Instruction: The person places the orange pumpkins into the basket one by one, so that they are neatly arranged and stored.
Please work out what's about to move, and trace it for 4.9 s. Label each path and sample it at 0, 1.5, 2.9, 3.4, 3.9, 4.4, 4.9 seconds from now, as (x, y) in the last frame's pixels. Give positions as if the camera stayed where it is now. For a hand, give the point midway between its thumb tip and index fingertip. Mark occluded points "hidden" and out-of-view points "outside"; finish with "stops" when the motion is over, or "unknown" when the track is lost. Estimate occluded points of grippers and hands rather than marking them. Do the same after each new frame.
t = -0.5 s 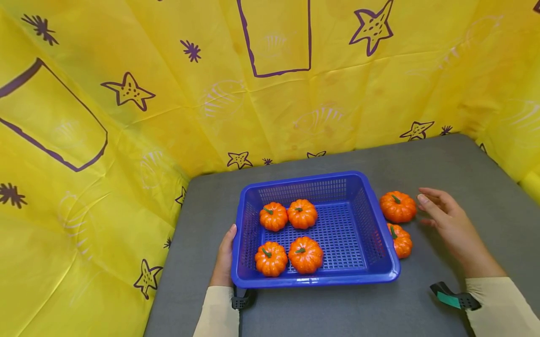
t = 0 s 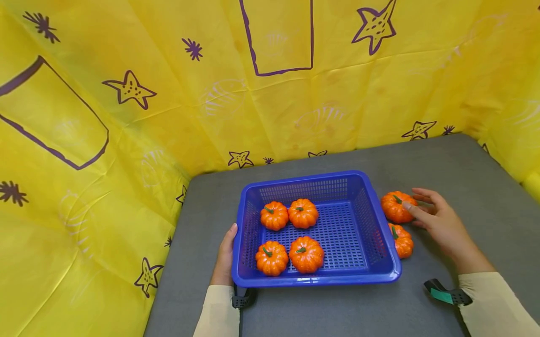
small orange pumpkin: (398, 207) (403, 202) (389, 192) (372, 195) (357, 198) (342, 202) (337, 206)
right hand: (406, 198) (405, 197) (393, 189) (376, 193) (358, 197) (341, 201) (333, 207)

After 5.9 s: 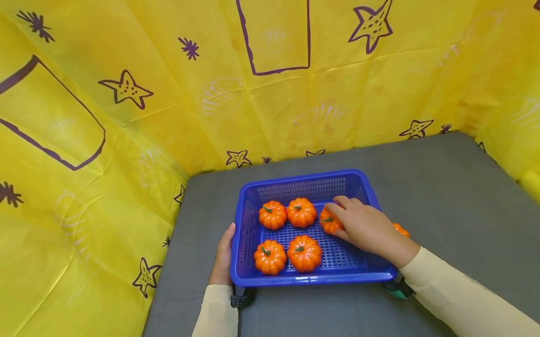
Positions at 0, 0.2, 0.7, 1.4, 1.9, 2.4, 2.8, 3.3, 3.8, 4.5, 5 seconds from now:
right hand: (327, 223) (329, 220) (332, 212) (332, 206) (350, 191) (364, 184) (375, 182) (394, 185) (391, 203) (386, 235) (386, 236)

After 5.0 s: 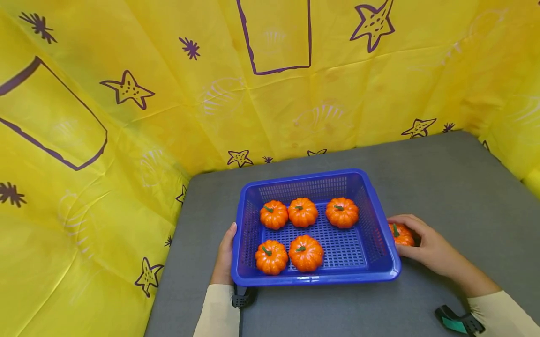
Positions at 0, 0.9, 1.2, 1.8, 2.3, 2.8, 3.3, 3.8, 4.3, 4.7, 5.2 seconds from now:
small orange pumpkin: (402, 237) (407, 232) (408, 231) (415, 227) (417, 222) (416, 218) (404, 220) (380, 231) (363, 237) (351, 239) (337, 243)
right hand: (388, 236) (398, 227) (402, 226) (411, 222) (414, 219) (415, 215) (402, 219) (377, 232) (357, 239) (344, 242) (327, 246)

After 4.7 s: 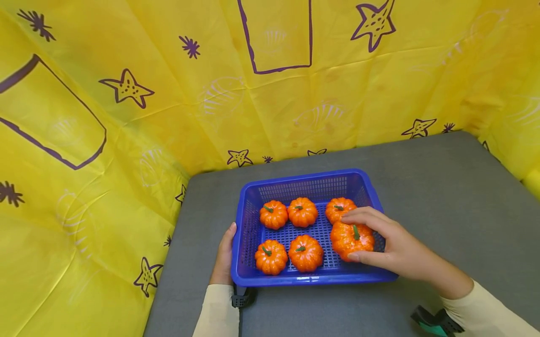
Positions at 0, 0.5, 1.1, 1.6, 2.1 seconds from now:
small orange pumpkin: (352, 240) (338, 244) (336, 249) stops
right hand: (344, 243) (327, 247) (323, 254) stops

